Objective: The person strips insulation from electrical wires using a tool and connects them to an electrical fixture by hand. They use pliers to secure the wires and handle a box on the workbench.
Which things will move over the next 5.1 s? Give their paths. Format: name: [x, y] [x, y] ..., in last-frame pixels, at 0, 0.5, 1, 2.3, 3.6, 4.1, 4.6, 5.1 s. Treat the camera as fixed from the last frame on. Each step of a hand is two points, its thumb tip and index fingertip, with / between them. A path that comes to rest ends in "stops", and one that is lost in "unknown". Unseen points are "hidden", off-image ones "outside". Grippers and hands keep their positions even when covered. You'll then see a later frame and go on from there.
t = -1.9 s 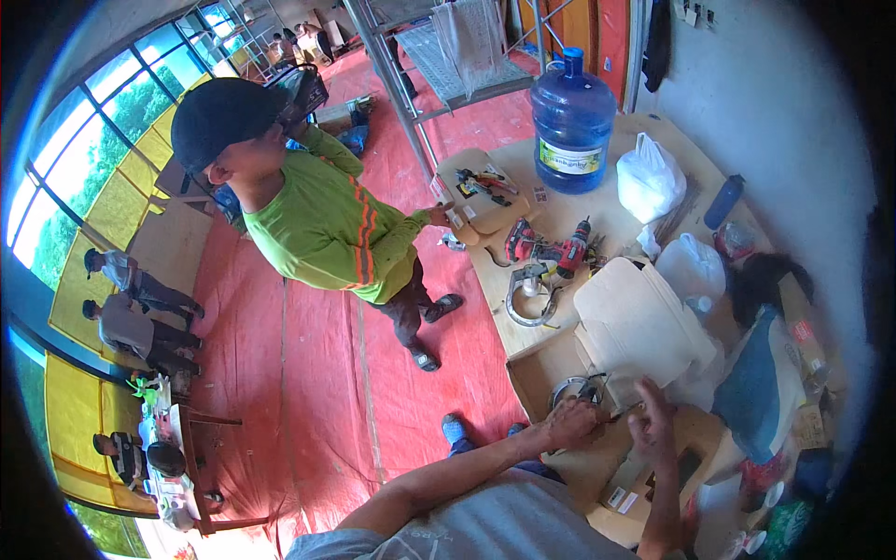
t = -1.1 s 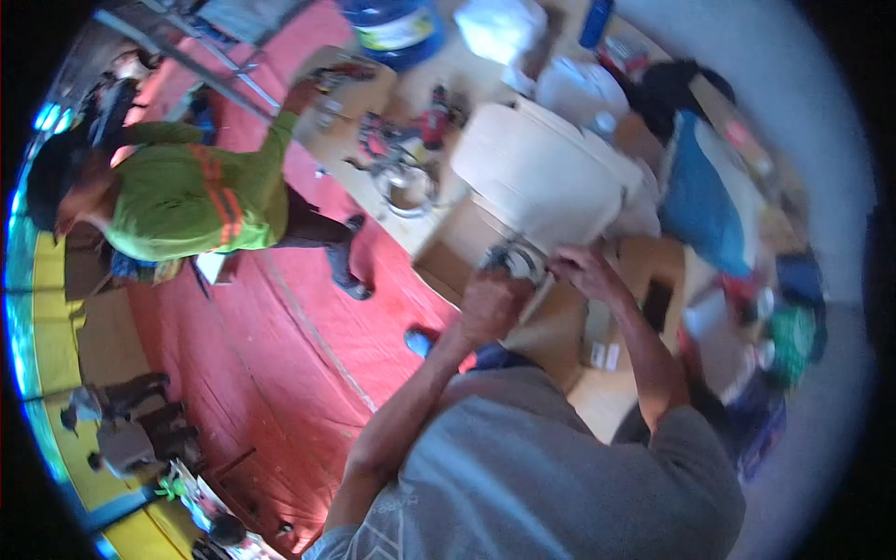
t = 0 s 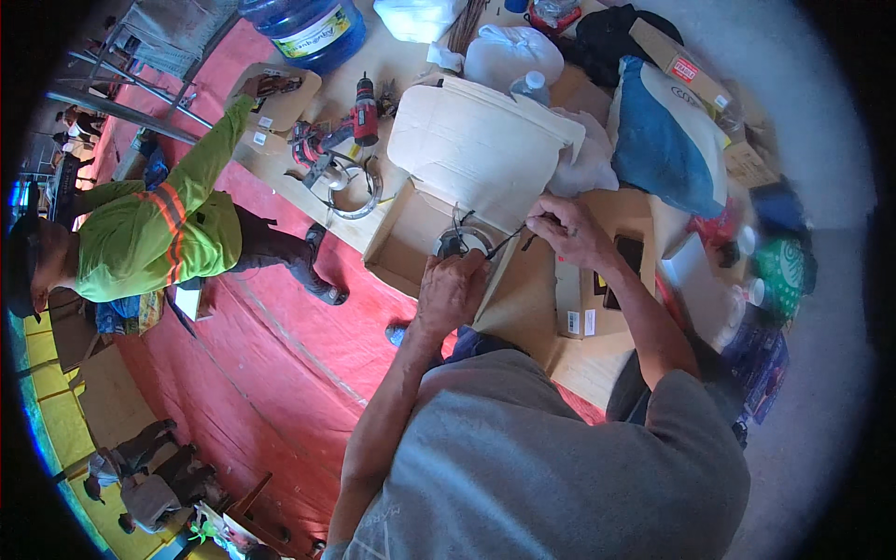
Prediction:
black strip of electrical tape: [507, 239] [513, 229] [519, 216] hidden hidden [484, 252] [494, 253] [502, 283]
right hand: [531, 218]/[535, 219] [542, 201]/[547, 202] [554, 179]/[560, 180] [498, 264]/[506, 258] [493, 231]/[500, 230] [505, 250]/[512, 245] [513, 254]/[515, 250] [503, 267]/[508, 267]

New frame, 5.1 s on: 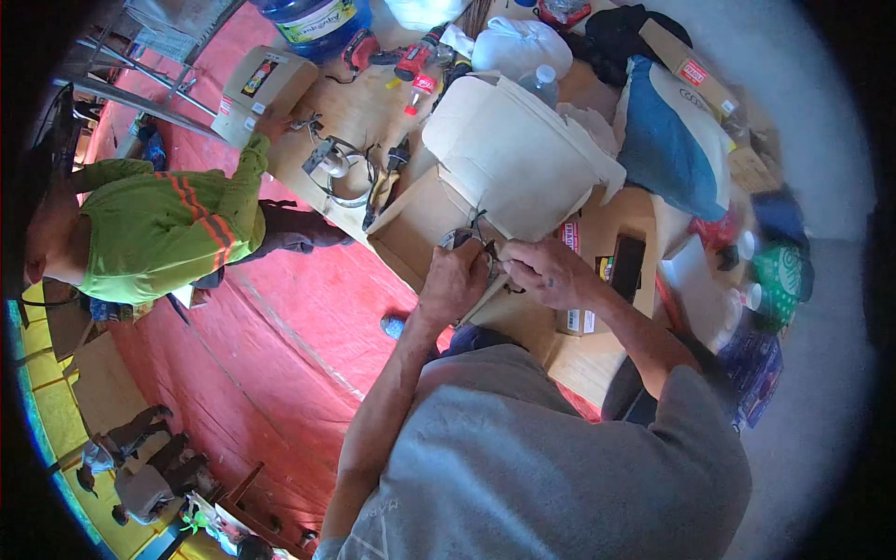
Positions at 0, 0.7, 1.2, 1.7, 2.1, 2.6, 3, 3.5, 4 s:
black strip of electrical tape: [507, 277] [522, 309] [511, 296] stops
left hand: [481, 252]/[480, 254] [461, 242]/[456, 245] [466, 246]/[467, 238] [468, 250]/[470, 238] [480, 259]/[482, 249] [478, 280]/[477, 262] [391, 286]/[393, 277] [384, 209]/[364, 196] [387, 208]/[371, 204]
right hand: [507, 261]/[512, 261] [529, 286]/[521, 284] [517, 309]/[513, 302] [489, 241]/[485, 227] [489, 244]/[488, 238] [512, 196]/[508, 188] [409, 142]/[392, 136] [421, 158]/[393, 156] [420, 157]/[395, 153]

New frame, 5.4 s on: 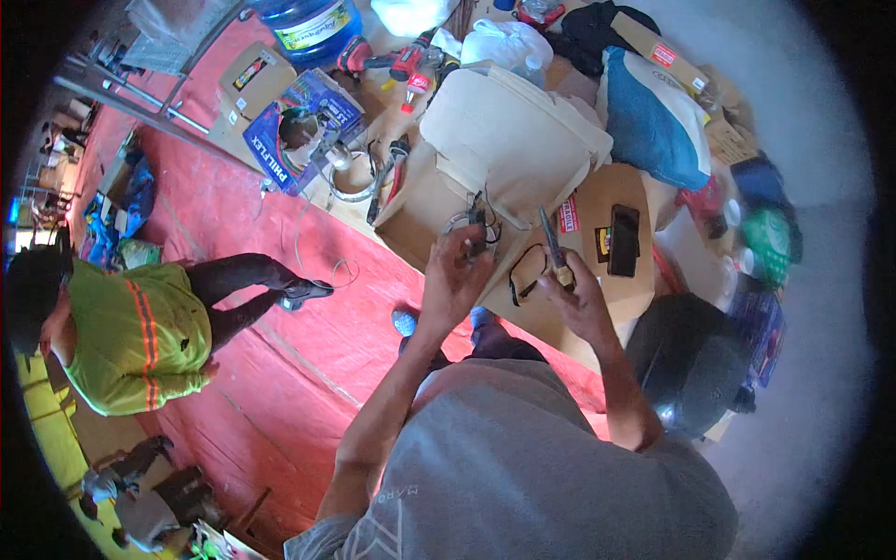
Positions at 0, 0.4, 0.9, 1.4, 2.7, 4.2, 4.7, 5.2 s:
yellow and black long-nose pliers: [557, 256] [587, 240] [581, 221] [565, 202] [564, 213] [574, 210] [564, 212] [561, 217]
left hand: [489, 250]/[479, 228] [501, 234]/[496, 226] [504, 238]/[501, 228] stops
right hand: [546, 276]/[552, 248] [583, 259]/[596, 238] [582, 237]/[582, 218] [579, 214]/[573, 188] [587, 215]/[574, 198] [591, 216]/[579, 197] [590, 210]/[575, 199] [581, 214]/[570, 205]

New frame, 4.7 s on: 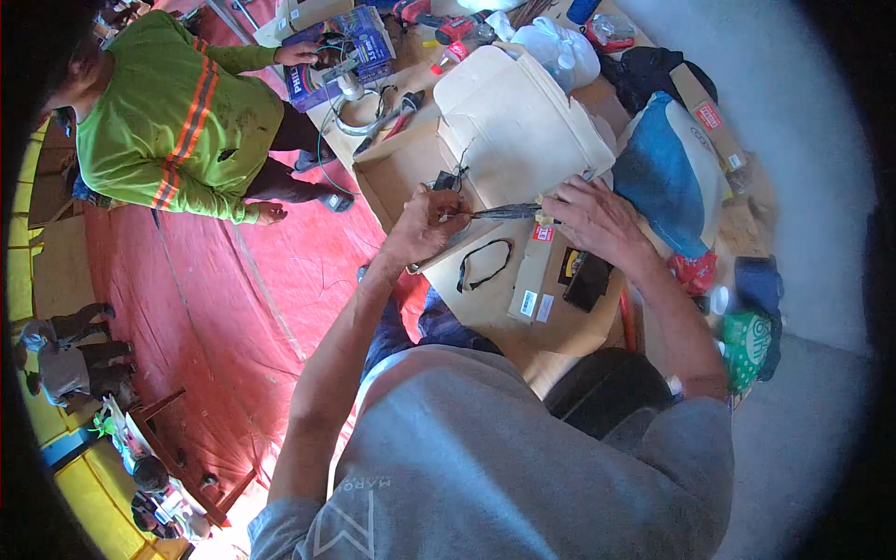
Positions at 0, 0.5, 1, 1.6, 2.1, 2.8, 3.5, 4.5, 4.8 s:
yellow and black long-nose pliers: [535, 211] [531, 216] [526, 226] [534, 229] [531, 227] [511, 234] [517, 255] [520, 247] [512, 250]
left hand: [463, 216]/[463, 213] [466, 214]/[466, 211] [467, 212]/[463, 206] [465, 219]/[462, 211] [466, 218]/[466, 208] [469, 214]/[460, 211] [460, 219]/[459, 219] [460, 220]/[460, 213] [464, 209]/[459, 188]
right hand: [565, 222]/[553, 204] [554, 223]/[546, 209] [548, 236]/[539, 217] [545, 244]/[553, 223] [545, 239]/[547, 218] [527, 253]/[530, 235] [519, 264]/[517, 265] [521, 266]/[533, 250] [510, 263]/[509, 263]

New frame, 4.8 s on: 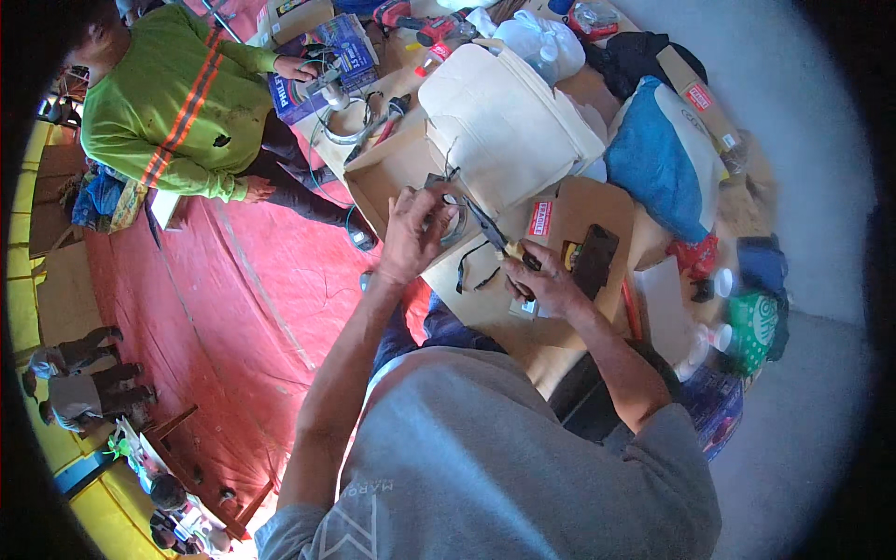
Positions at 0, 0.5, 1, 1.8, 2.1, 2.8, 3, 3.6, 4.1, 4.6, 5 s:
yellow and black long-nose pliers: [507, 248] [496, 249] [495, 242] [512, 237] [519, 223] [515, 244] [524, 241] [528, 246] [501, 286] [486, 296] [486, 296]
left hand: [455, 210]/[449, 189] [463, 201]/[459, 202] [454, 196]/[457, 207] [458, 207]/[452, 219] [460, 203]/[450, 220] [461, 213]/[456, 217] [468, 218]/[464, 220] [463, 212]/[464, 208] [454, 210]/[453, 202] [440, 204]/[440, 200] [430, 207]/[425, 202]
right hand: [505, 261]/[505, 260] [494, 258]/[492, 265] [508, 243]/[498, 257] [518, 257]/[529, 251] [544, 240]/[542, 230] [514, 268]/[534, 256] [535, 260]/[542, 246] [524, 257]/[529, 268] [491, 303]/[504, 288] [477, 236]/[478, 220] [440, 206]/[438, 200]

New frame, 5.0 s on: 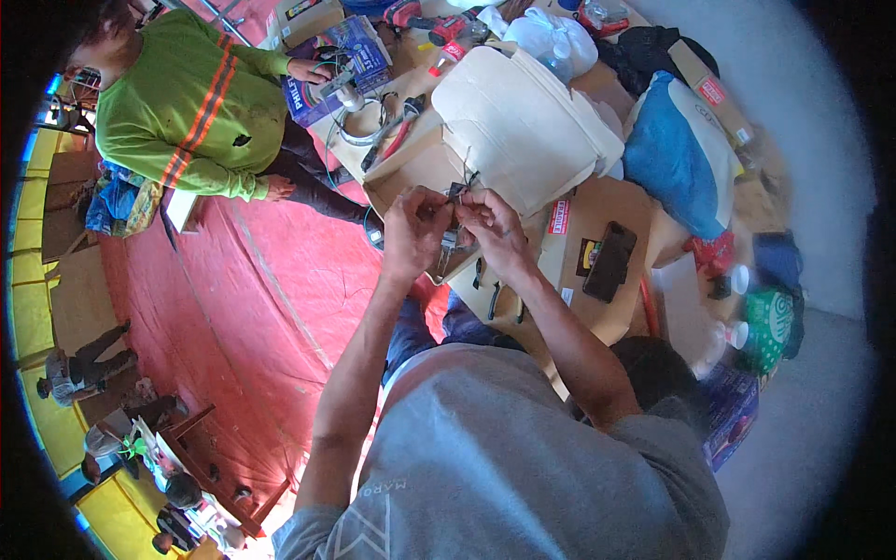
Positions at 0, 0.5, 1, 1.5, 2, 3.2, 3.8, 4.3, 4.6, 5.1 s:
left hand: [450, 207]/[445, 201] [452, 205]/[450, 207] [445, 208]/[444, 206] [439, 195]/[434, 178] [433, 194]/[422, 185] [421, 211]/[424, 213] [430, 215]/[428, 214] [356, 265]/[351, 264] [337, 307]/[326, 305] [366, 271]/[360, 266]
right hand: [460, 205]/[458, 199] [466, 207]/[465, 200] [468, 204]/[462, 206] [465, 207]/[460, 206] [460, 212]/[457, 211] [464, 210]/[456, 210] [466, 213]/[462, 215] [480, 216]/[481, 212] [491, 210]/[493, 207] [501, 210]/[508, 205]

